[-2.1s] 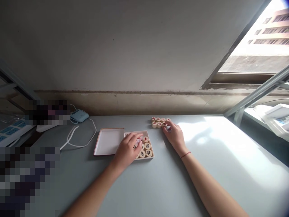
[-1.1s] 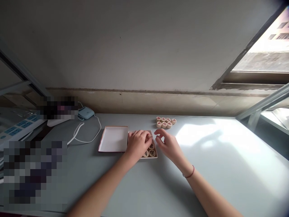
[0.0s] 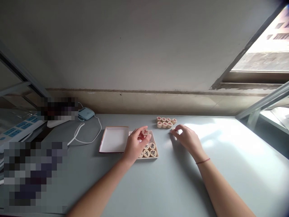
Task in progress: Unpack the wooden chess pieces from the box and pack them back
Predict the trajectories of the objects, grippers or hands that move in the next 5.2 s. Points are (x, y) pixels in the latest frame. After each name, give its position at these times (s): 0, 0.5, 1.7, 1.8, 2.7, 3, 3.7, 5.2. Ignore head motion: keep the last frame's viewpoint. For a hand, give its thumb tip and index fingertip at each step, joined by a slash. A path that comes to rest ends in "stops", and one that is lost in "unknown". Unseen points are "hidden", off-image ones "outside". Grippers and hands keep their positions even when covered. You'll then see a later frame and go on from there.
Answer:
wooden chess piece with red character: (145, 132) (150, 137) (176, 125) stops
wooden chess piece with black character: hidden hidden hidden hidden (144, 139) (155, 133) (161, 136) hidden
wooden chess piece with black character: hidden hidden hidden hidden hidden hidden (132, 141) (162, 130)
left hand: (149, 135)/(148, 128) (151, 140)/(155, 131) (140, 133)/(143, 133) (136, 131)/(139, 133) (146, 140)/(144, 140) (139, 137)/(138, 143) (132, 143)/(134, 141) (144, 141)/(145, 141)
right hand: (172, 129)/(176, 132) (151, 139)/(150, 136) (176, 126)/(176, 124) (176, 126)/(176, 123) (148, 146)/(144, 141) (157, 137)/(154, 132) (163, 137)/(162, 137) (162, 132)/(161, 131)

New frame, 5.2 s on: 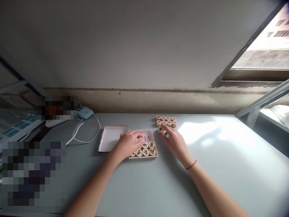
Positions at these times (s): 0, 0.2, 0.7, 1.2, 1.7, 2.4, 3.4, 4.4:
wooden chess piece with black character: hidden hidden hidden hidden (141, 142) (167, 137) (165, 134) hidden
left hand: (143, 140)/(144, 140) (142, 140)/(144, 140) (141, 139)/(141, 140) (140, 143)/(139, 148) (141, 140)/(143, 141) (139, 143)/(138, 146) (138, 135)/(142, 135) (148, 138)/(149, 136)
right hand: (162, 131)/(160, 130) (161, 131)/(160, 129) (161, 131)/(161, 130) (155, 135)/(154, 131) (152, 138)/(150, 135) (169, 136)/(169, 138) (167, 135)/(167, 137) (166, 133)/(163, 131)

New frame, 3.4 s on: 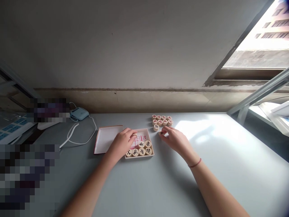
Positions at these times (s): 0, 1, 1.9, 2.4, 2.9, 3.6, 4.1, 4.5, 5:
wooden chess piece with black character: (141, 144) hidden hidden hidden (145, 139) (167, 134) (167, 133) (167, 133) (167, 130)
wooden chess piece with black character: hidden hidden hidden hidden hidden (141, 133) (147, 137) (172, 130) (171, 132)
left hand: (134, 135)/(138, 134) (143, 137)/(144, 136) (142, 139)/(144, 140) (143, 142)/(140, 147) (146, 136)/(145, 138) (143, 137)/(144, 130) (148, 143)/(151, 134) (144, 140)/(148, 136) (144, 140)/(147, 139)
right hand: (163, 134)/(163, 135) (162, 132)/(159, 130) (163, 131)/(160, 127) (160, 132)/(160, 126) (147, 142)/(144, 137) (166, 133)/(168, 133) (149, 139)/(147, 138) (173, 132)/(173, 132) (172, 132)/(167, 131)

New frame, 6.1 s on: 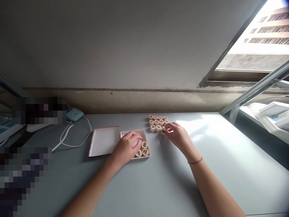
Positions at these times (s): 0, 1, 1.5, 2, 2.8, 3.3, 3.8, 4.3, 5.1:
wooden chess piece with black character: (144, 145) (144, 145) (144, 145) (144, 145) (145, 140) (159, 132) (168, 132) (169, 130) hidden
wooden chess piece with black character: hidden hidden hidden hidden hidden (141, 133) (142, 136) (146, 140) (169, 129)
left hand: (139, 141)/(143, 140) (139, 142)/(143, 142) (139, 142)/(143, 142) (139, 141)/(142, 142) (143, 141)/(145, 142) (140, 136)/(140, 133) (144, 140)/(144, 133) (145, 142)/(146, 137) (141, 141)/(145, 135)
right hand: (168, 131)/(165, 131) (165, 133)/(163, 131) (165, 132)/(163, 129) (165, 130)/(164, 128) (150, 144)/(148, 141) (160, 136)/(161, 134) (168, 131)/(172, 131) (145, 143)/(145, 142) (171, 131)/(170, 128)

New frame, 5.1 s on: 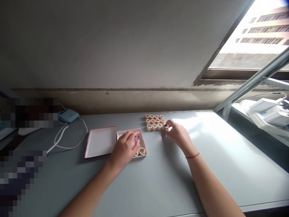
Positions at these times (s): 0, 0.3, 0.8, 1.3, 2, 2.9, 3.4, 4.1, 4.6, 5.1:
wooden chess piece with black character: hidden (121, 154) (121, 146) (147, 134) (150, 135) hidden hidden hidden hidden hidden
wooden chess piece with black character: hidden hidden (122, 156) (122, 155) (122, 154) (149, 131) stops
wooden chess piece with black character: hidden (128, 153) (128, 153) (128, 153) (128, 153) (128, 153) (128, 153) (133, 146) (156, 136) (157, 141)
left hand: (137, 140)/(141, 134) (125, 134)/(126, 139) (126, 150)/(124, 147) (129, 155)/(130, 145) (124, 158)/(123, 155) (132, 146)/(131, 141) (128, 156)/(130, 150) (136, 147)/(134, 147) (135, 156)/(133, 147) (132, 153)/(131, 152)
right hand: (167, 129)/(166, 127) (158, 127)/(159, 123) (139, 140)/(138, 137) (150, 136)/(145, 135) (151, 136)/(151, 138) (149, 133)/(148, 129) (150, 135)/(151, 135) (140, 149)/(134, 148) (157, 138)/(156, 139) (160, 142)/(160, 144)

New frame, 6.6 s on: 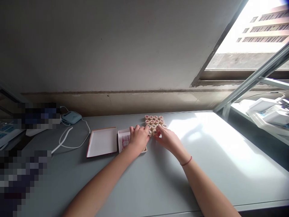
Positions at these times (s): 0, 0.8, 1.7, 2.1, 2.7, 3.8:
wooden chess piece with black character: hidden (136, 148) (136, 141) (154, 134) hidden hidden
wooden chess piece with black character: hidden hidden hidden (130, 134) (142, 143) (161, 132)
left hand: (147, 136)/(147, 133) (138, 153)/(138, 150) (140, 142)/(139, 139) (134, 134)/(132, 130) (143, 147)/(142, 144) (142, 151)/(144, 148)
right hand: (158, 135)/(158, 135) (144, 143)/(142, 145) (140, 146)/(137, 140) (155, 136)/(154, 136) (145, 141)/(147, 140) (162, 136)/(161, 132)

